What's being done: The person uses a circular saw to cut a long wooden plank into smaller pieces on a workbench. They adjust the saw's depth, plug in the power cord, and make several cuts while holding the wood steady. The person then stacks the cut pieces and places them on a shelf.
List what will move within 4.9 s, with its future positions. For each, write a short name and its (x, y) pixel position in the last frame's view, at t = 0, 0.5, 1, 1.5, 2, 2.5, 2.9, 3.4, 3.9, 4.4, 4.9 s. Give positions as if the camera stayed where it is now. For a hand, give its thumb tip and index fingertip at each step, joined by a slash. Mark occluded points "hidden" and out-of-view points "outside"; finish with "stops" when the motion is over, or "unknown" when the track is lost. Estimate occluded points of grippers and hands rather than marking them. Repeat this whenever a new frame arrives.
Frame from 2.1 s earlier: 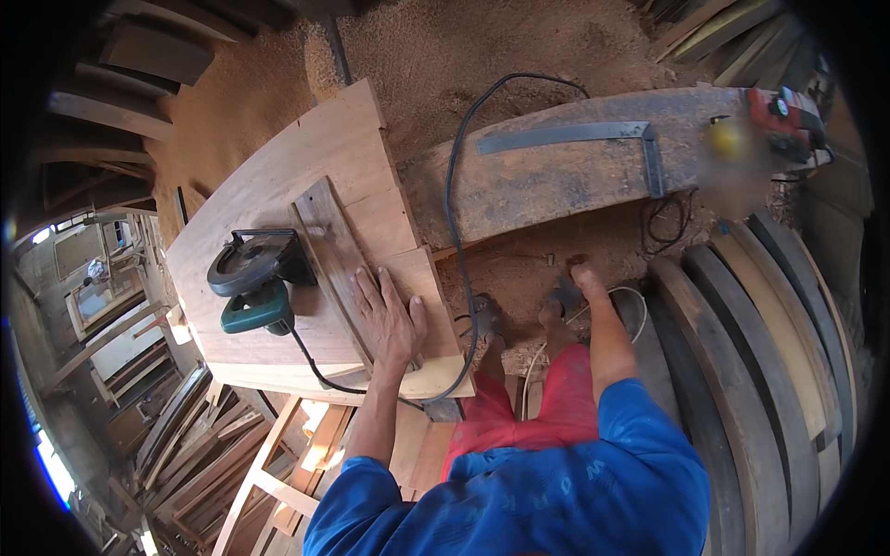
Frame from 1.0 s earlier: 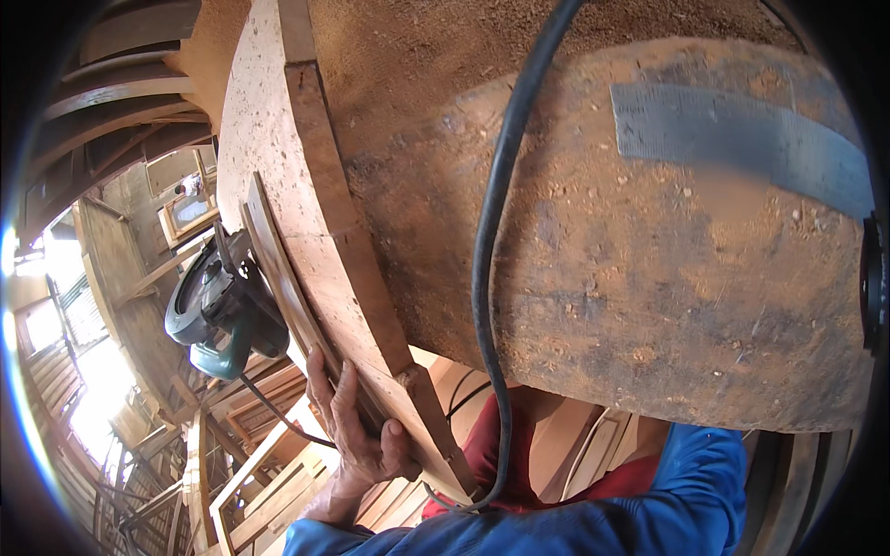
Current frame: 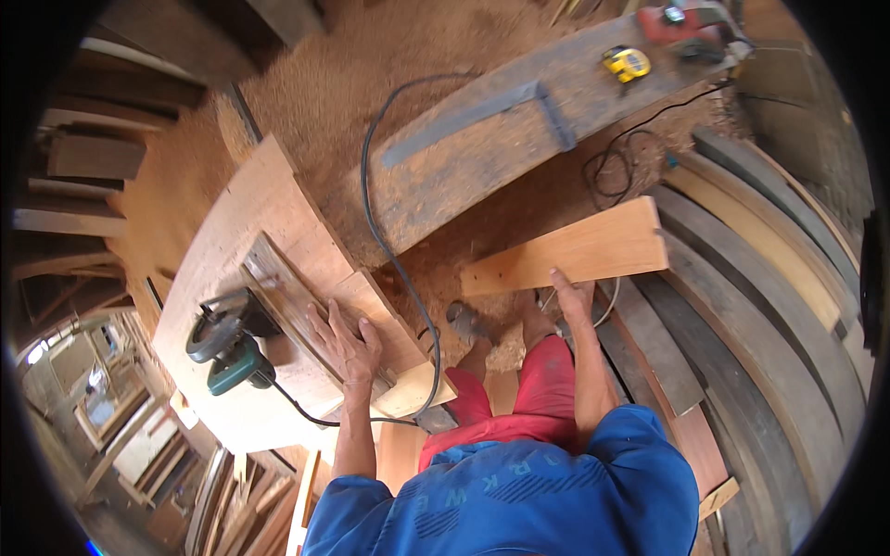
light wooden plank: (573, 250) (583, 272) (427, 518) (326, 450) (276, 448) (220, 504) (267, 450) (301, 420) (286, 440) (294, 424) (283, 397)
black power cord with white plug: (394, 261) (394, 261) (394, 261) (394, 261) (394, 261) (394, 261) (394, 261) (394, 261) (394, 261) (394, 261) (475, 285)
left hand: (362, 322)/(331, 300) (491, 316)/(438, 266) (447, 420)/(445, 391) (325, 435)/(344, 420) (300, 471)/(317, 454) (204, 527)/(192, 503) (245, 480)/(253, 464) (276, 454)/(282, 436) (264, 460)/(260, 440) (256, 439)/(261, 420) (253, 408)/(260, 403)
right hand: (554, 271)/(566, 256) (588, 318)/(611, 294) outside (341, 403)/(301, 331) (329, 402)/(318, 385) (445, 342)/(456, 334) (402, 390)/(400, 366) (381, 373)/(370, 361) (383, 373)/(374, 355) (382, 377)/(375, 356) (415, 378)/(417, 357)

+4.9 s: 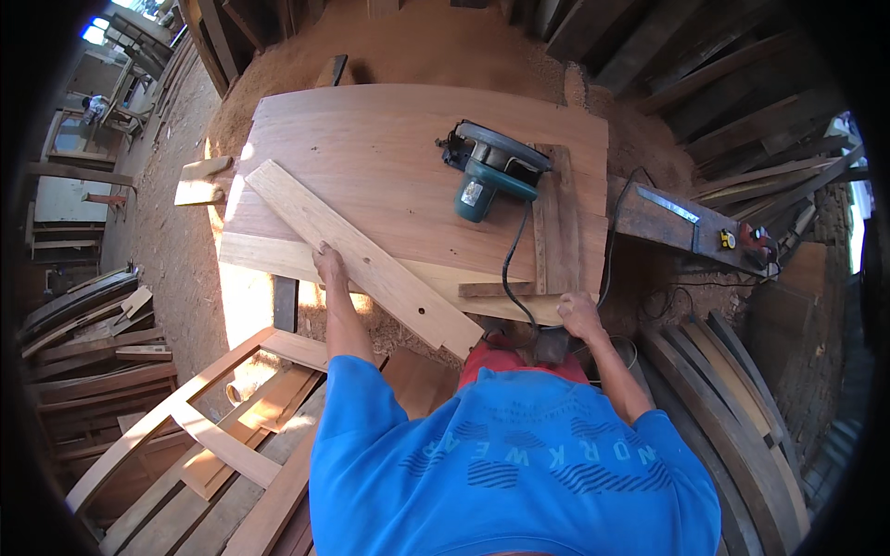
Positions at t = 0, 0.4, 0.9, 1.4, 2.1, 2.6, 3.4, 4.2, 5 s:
black power cord with white plug: (606, 285) (601, 297) (599, 296) (655, 304) (640, 298) (662, 397) (554, 406) (600, 386) (611, 427)
cream power strip: hidden hidden hidden hidden (565, 375) (565, 375) (565, 375) (575, 380) (565, 413)
left hand: (321, 241)/(319, 246) (352, 246)/(338, 247) (517, 305)/(510, 301) (515, 308)/(500, 302) (536, 384)/(528, 376) (519, 375)/(530, 361) (523, 399)/(524, 390) (597, 376)/(604, 368) (585, 420)/(587, 417)
right hand: (559, 308)/(564, 298) (585, 318)/(594, 314) (587, 307)/(593, 306) (661, 314)/(653, 316) (728, 245)/(689, 220) (708, 370)/(706, 362) (588, 400)/(580, 406) (613, 377)/(601, 380) (647, 419)/(642, 415)

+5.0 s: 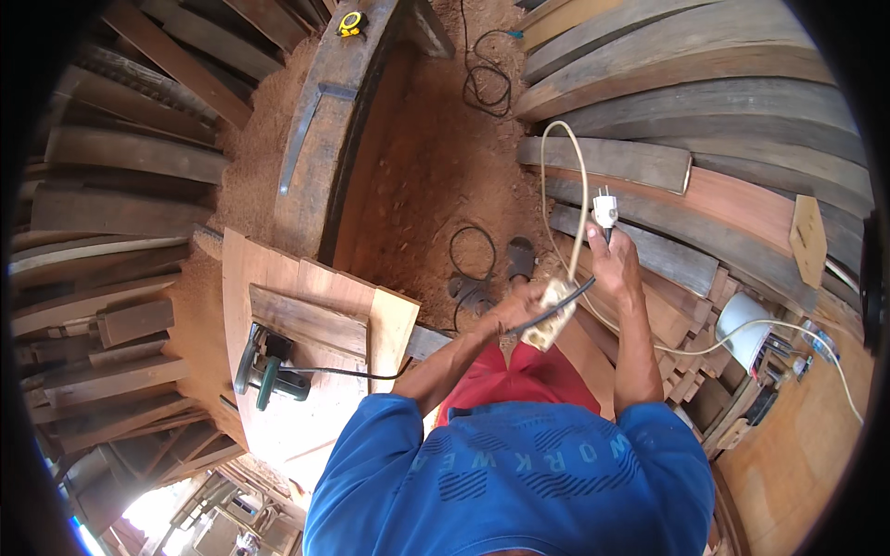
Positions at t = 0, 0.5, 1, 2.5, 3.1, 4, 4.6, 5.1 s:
light wooden plank: (306, 466) (306, 466) (306, 466) (306, 466) (305, 493) (332, 457) (310, 416) (304, 424)
teal circular saw: (268, 368) (268, 368) (268, 368) (268, 368) (268, 368) (267, 364) (508, 251) (496, 249)
wooden T-shaped saw guide: (311, 325) (311, 325) (311, 325) (311, 325) (311, 325) (311, 325) (303, 326) (254, 350)
black power cord with white plug: (577, 291) (540, 276) (540, 277) (591, 277) (473, 359) stops
cream power strip: (551, 314) (502, 239) (517, 256) (562, 234) (542, 237) (515, 241) stops
left hand: (558, 311)/(564, 295) (471, 209)/(509, 206) (499, 229)/(510, 210) (543, 282)/(536, 261) (401, 408)/(382, 411) (391, 427)/(390, 418) (392, 369)/(367, 368) (331, 370)/(317, 360)
right hand: (591, 227)/(590, 218) (543, 284)/(547, 259) (536, 291)/(545, 275) (570, 246)/(570, 237) (301, 353)/(289, 336) (272, 367)/(267, 354) (513, 244)/(516, 234) (498, 234)/(503, 228)

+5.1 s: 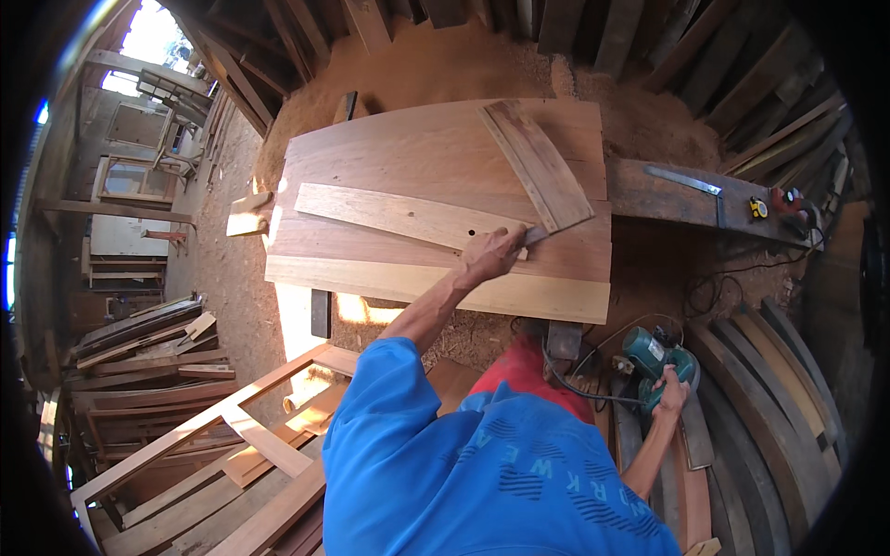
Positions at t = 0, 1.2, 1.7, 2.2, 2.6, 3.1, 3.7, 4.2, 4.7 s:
light wooden plank: (410, 218) (525, 232) (551, 229) (551, 229) (551, 229) (546, 232) stops
teal circular saw: (658, 367) (651, 368) (650, 376) (665, 342) (670, 311) (667, 306) (661, 288) (653, 287) (636, 280)
wooden T-shaped saw guide: (537, 168) (386, 142) (379, 147) (484, 155) (617, 206) (602, 193) (612, 192) (609, 188) (608, 184)
left hand: (517, 251)/(520, 232) (570, 258)/(582, 217) (404, 198)/(384, 188) (487, 241)/(490, 209) (545, 282)/(572, 269) (544, 277)/(569, 261) (558, 273)/(581, 256) (559, 273)/(559, 230) (561, 275)/(559, 231)
right hand: (668, 366)/(669, 366) (657, 372)/(659, 374) (660, 380)/(659, 381) (669, 354)/(674, 351) (663, 326)/(670, 320) (659, 326)/(665, 319) (651, 313)/(654, 307) (643, 308)/(646, 302) (629, 307)/(634, 303)

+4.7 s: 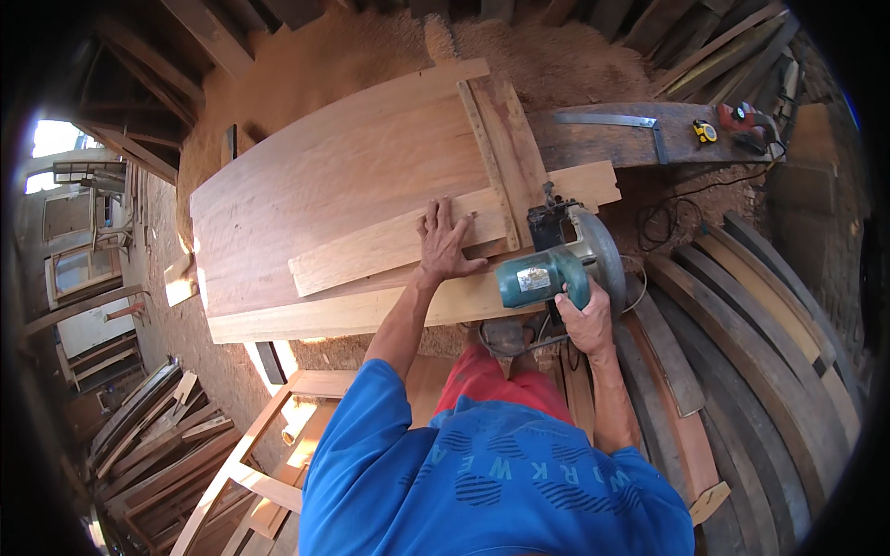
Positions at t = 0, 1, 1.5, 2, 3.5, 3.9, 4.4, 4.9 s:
light wooden plank: (448, 229) (449, 227) (449, 231) (450, 232) (403, 245) (404, 238) (429, 226) (426, 226)
teal circular saw: (563, 264) (544, 246) (538, 229) (533, 218) (526, 175) (603, 253) (617, 318) (614, 319)
wooden T-shaped saw guide: (503, 160) (499, 142) (498, 141) (496, 137) (492, 116) (507, 164) (330, 178) (283, 197)
left hand: (484, 264)/(470, 216) (476, 258)/(471, 218) (478, 263)/(472, 217) (476, 266)/(474, 214) (480, 263)/(469, 216) (472, 263)/(480, 233) (328, 255)/(328, 237) (431, 260)/(425, 200)
right hand: (561, 296)/(567, 288) (536, 280)/(539, 269) (533, 262)/(535, 252) (526, 249)/(533, 243) (511, 192)/(516, 181) (597, 272)/(601, 257) (623, 324)/(625, 317) (620, 330)/(622, 324)

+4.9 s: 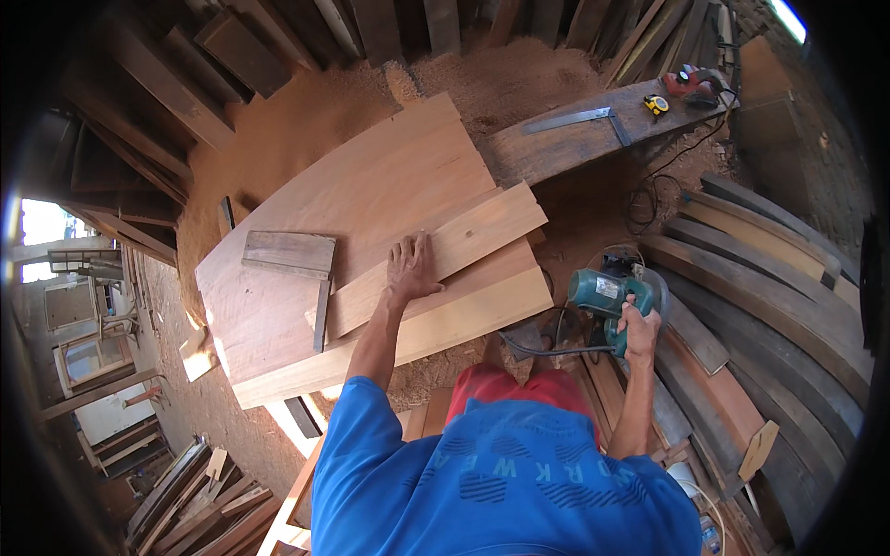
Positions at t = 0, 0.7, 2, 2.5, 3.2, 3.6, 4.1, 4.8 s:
light wooden plank: (428, 257) (491, 190) (421, 294) (446, 291) (455, 301) (456, 305) (453, 291) (453, 291)
wooden T-shaped saw guide: (292, 256) (292, 256) (292, 256) (292, 256) (292, 256) (292, 256) (290, 252) (451, 237)
left hand: (439, 287)/(423, 233) (433, 306)/(411, 215) (361, 319)/(371, 303) (408, 313)/(427, 312) (431, 339)/(413, 294) (432, 343)/(414, 303) (344, 294)/(320, 287) (464, 325)/(469, 297)

